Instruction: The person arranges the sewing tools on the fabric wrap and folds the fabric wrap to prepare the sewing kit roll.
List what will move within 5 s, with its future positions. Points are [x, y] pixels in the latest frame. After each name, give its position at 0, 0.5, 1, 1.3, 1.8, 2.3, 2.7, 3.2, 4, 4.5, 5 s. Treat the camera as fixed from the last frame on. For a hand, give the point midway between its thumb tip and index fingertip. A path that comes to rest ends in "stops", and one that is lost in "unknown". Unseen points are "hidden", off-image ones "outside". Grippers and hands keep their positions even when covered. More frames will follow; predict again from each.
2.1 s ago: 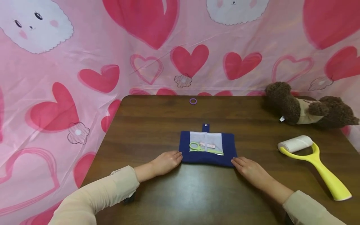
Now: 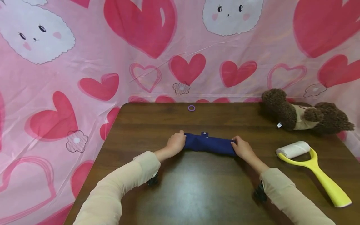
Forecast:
navy blue fabric sewing kit wrap: [209, 144] [209, 145] [206, 145] [206, 149] [206, 150] [206, 150] [203, 150] [205, 150] [205, 152] stops
left hand: [184, 138] [184, 141] [193, 138] [193, 146] [192, 145] [185, 149] [181, 150] [190, 139] [203, 139] [204, 142] [203, 144]
right hand: [234, 142] [232, 142] [222, 140] [220, 144] [219, 143] [225, 141] [222, 142] [205, 147] [206, 144] [209, 147] [206, 144]

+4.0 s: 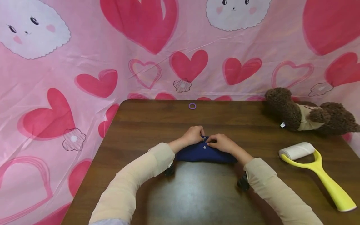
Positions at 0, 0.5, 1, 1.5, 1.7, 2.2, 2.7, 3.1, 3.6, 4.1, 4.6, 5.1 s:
left hand: [204, 139] [205, 142] [204, 144] [204, 159] [204, 157] [203, 148] [206, 142] [206, 144] [206, 148] stops
right hand: [207, 145] [210, 147] [207, 144] [207, 143] [206, 143] [206, 147] [211, 148] [212, 148] [212, 149] [212, 149] [208, 145] [207, 152]

